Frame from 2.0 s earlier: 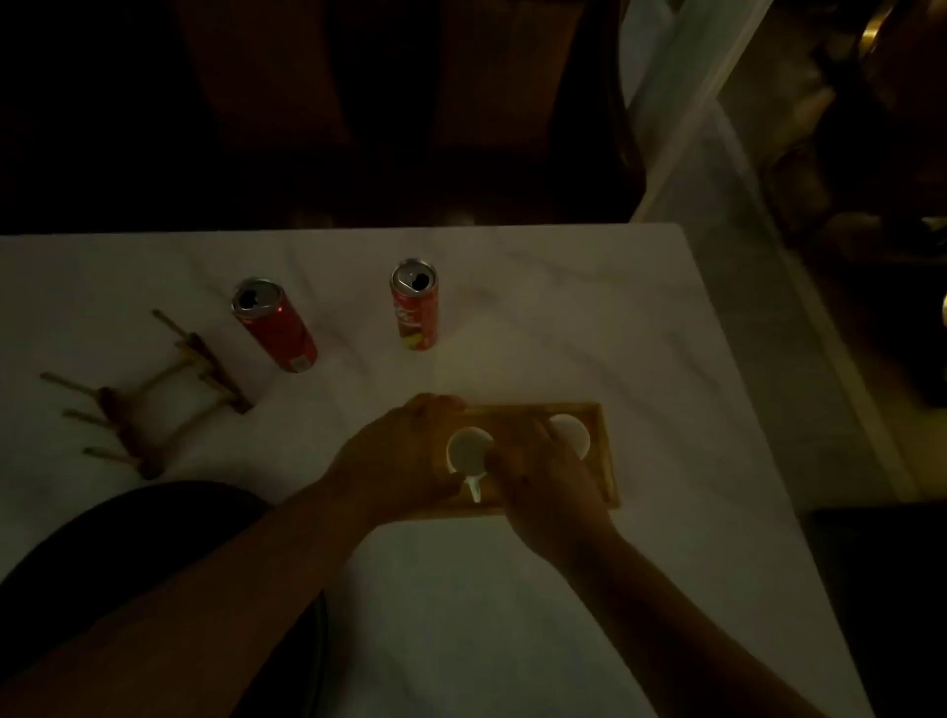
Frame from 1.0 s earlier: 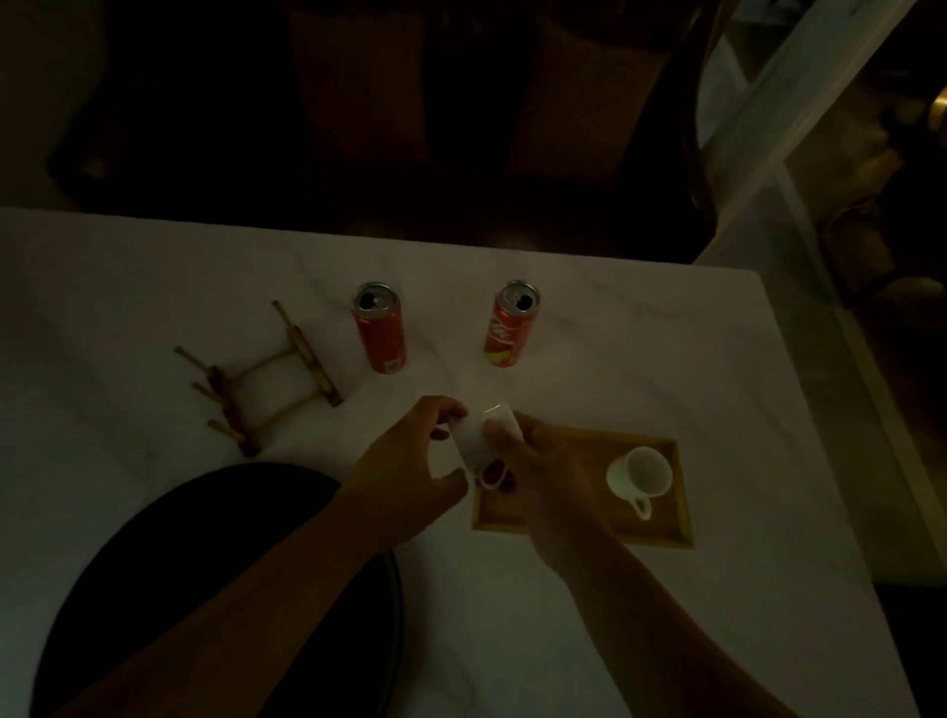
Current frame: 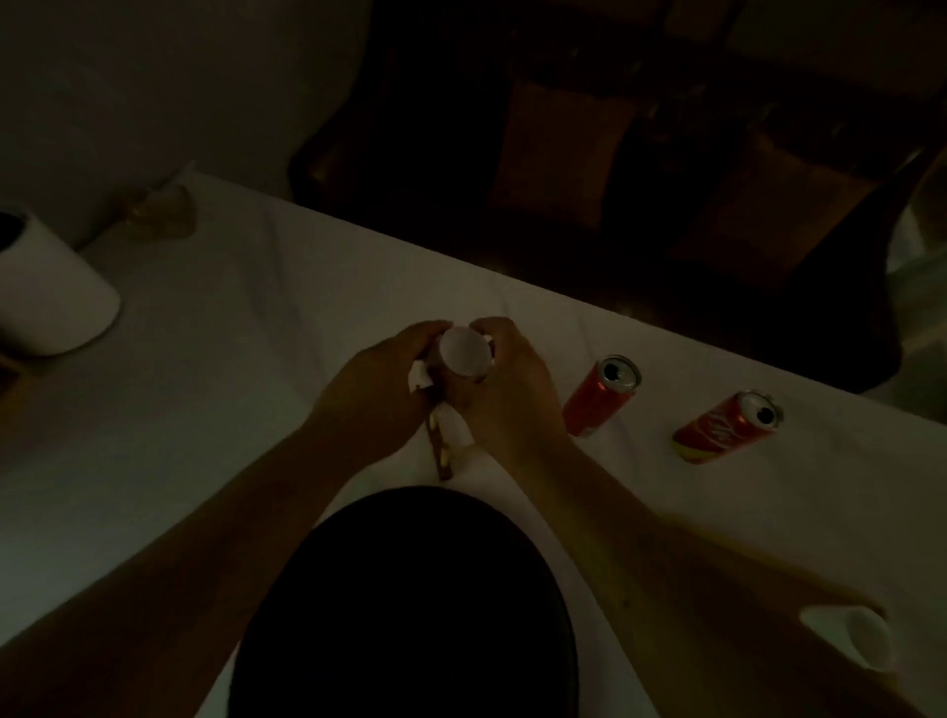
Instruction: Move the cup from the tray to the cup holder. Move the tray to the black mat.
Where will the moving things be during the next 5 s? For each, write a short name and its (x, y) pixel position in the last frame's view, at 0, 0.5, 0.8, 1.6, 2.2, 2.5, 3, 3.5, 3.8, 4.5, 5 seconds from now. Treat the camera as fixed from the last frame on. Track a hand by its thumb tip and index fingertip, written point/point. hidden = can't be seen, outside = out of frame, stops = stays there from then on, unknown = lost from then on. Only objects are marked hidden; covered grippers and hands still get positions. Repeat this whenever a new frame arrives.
small white cup: (462, 355) (423, 351) (423, 362) (425, 373) (426, 381) stops
small white cup: (849, 635) (849, 635) (849, 635) (849, 635) (849, 635) (849, 635) (849, 635) (863, 626) (847, 591) (579, 422) (523, 324)
left hand: (447, 383)/(445, 325) (423, 387)/(414, 332) (421, 397)/(416, 346) (467, 462)/(441, 382) (675, 616)/(649, 502) (766, 662)/(720, 552) (941, 712)/(871, 599) (866, 666)/(876, 602) (904, 653)/(850, 566) (589, 458)/(567, 398) (526, 352)/(522, 294)
right hand: (431, 362)/(471, 326) (401, 359)/(431, 331) (400, 371)/(429, 345) (477, 447)/(515, 382) (711, 616)/(759, 531) (830, 667)/(884, 590) (901, 691)/(924, 635) (922, 644)/(899, 636) (871, 586)/(820, 571) (561, 435)/(590, 391) (514, 329)/(526, 316)

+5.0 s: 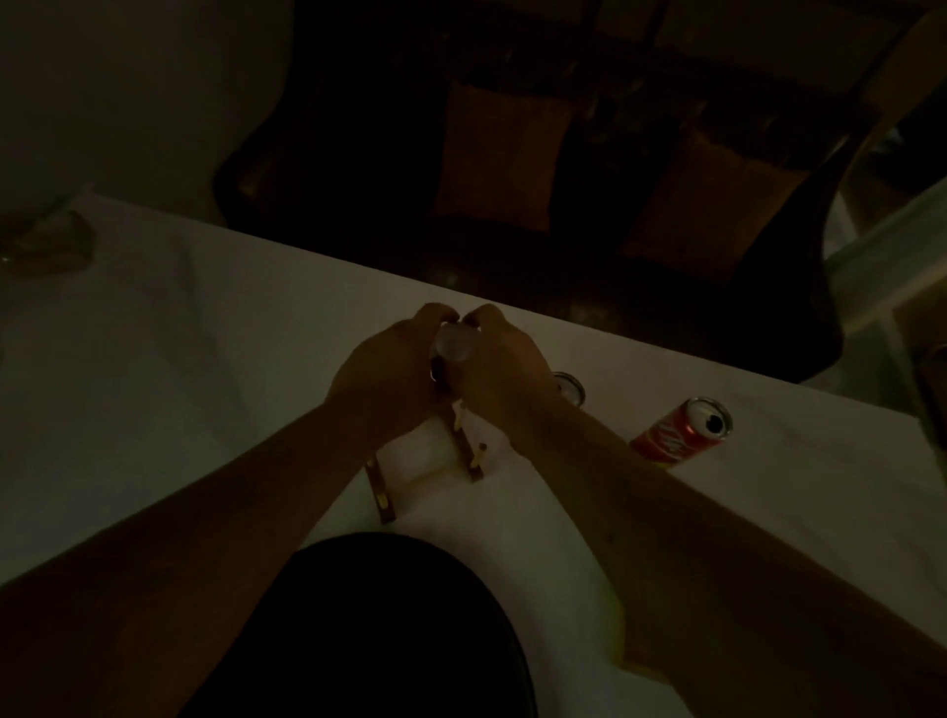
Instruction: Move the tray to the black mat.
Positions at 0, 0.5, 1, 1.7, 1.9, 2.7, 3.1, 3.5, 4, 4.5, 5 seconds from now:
small white cup: (456, 346) (446, 360) (441, 358) (448, 378) stops
rectangular wooden tray: (639, 640) (639, 640) (639, 640) (639, 640) (639, 640) (639, 640) (734, 633) (704, 633) (572, 654) (457, 678) (381, 696)
left hand: (461, 378)/(451, 315) (453, 392)/(446, 343) (459, 385)/(439, 332) (560, 544)/(514, 430) (608, 604)/(554, 493) (661, 625)/(591, 547) (638, 611)/(614, 590) (616, 615)/(599, 594) (459, 620)/(445, 607) (310, 667)/(304, 647) (208, 708)/(211, 684)
right hand: (443, 356)/(457, 339) (446, 367)/(456, 358) (431, 381)/(449, 334) (597, 524)/(643, 429) (688, 595)/(726, 500) (839, 683)/(882, 644) (829, 673)/(827, 645) (820, 672)/(813, 647) (718, 684)/(713, 670) (603, 689)/(601, 683) (518, 705)/(519, 703)

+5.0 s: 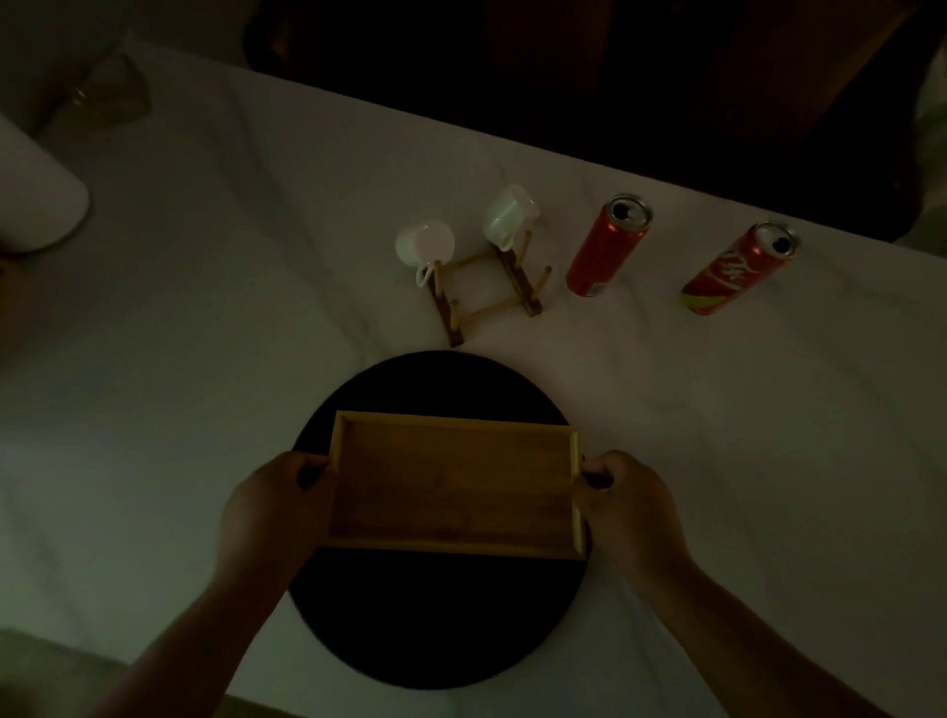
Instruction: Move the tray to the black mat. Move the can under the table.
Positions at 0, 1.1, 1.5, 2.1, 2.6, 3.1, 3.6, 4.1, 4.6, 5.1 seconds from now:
rectangular wooden tray: (454, 486) (436, 503) (456, 496) stops
red soda can: (608, 246) (608, 246) (608, 246) (608, 246) (608, 246) (608, 246) (613, 250) (638, 275) (609, 338) (561, 393)
red soda can with yellow patch: (738, 269) (738, 269) (738, 269) (738, 269) (738, 269) (738, 269) (745, 263) (739, 266) (732, 342) (685, 409)
left hand: (327, 462)/(324, 451) (312, 480)/(312, 468) (433, 506)/(405, 423) (624, 420)/(574, 332) (673, 297)/(613, 206) (656, 270)/(632, 177) (643, 274)/(626, 190) (670, 302)/(653, 242) (648, 366)/(619, 298) (597, 433)/(573, 358)
right hand: (577, 479)/(577, 477) (552, 514)/(555, 509) (560, 493)/(590, 432) (707, 445)/(746, 375) (780, 334)/(835, 283) (751, 288)/(805, 245) (730, 270)/(770, 248) (716, 276)/(761, 253) (716, 356)/(748, 329) (670, 436)/(695, 391)

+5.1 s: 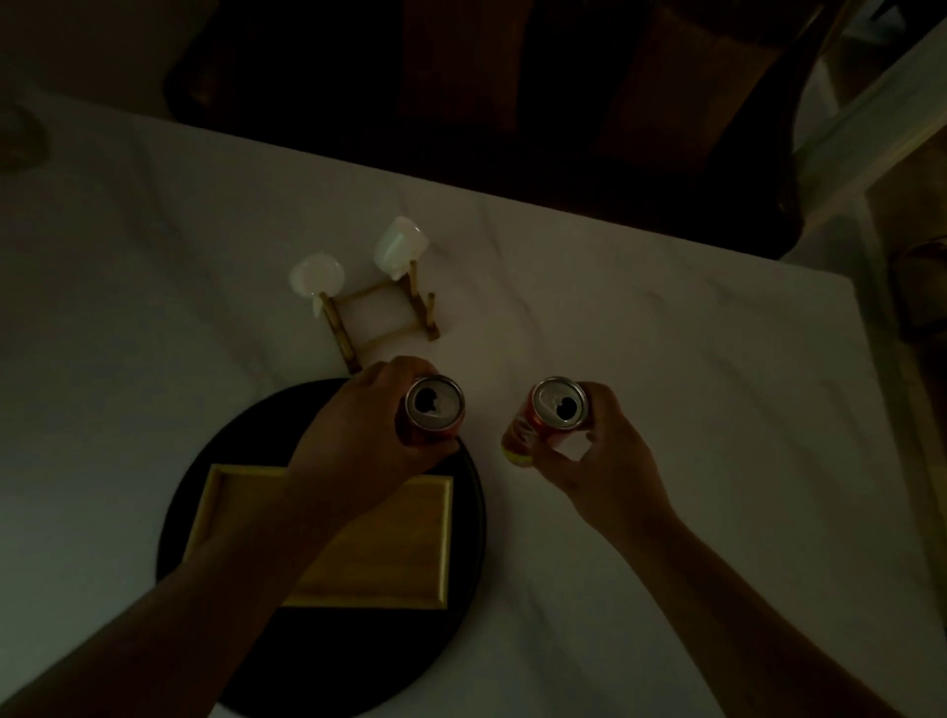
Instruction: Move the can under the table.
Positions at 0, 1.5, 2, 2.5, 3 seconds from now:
red soda can: (432, 412) outside outside outside (128, 714)
red soda can with yellow patch: (545, 419) outside outside outside (199, 698)
left hand: (460, 448)/(435, 378) outside outside outside outside/(89, 702)
right hand: (526, 446)/(555, 402) outside outside outside outside

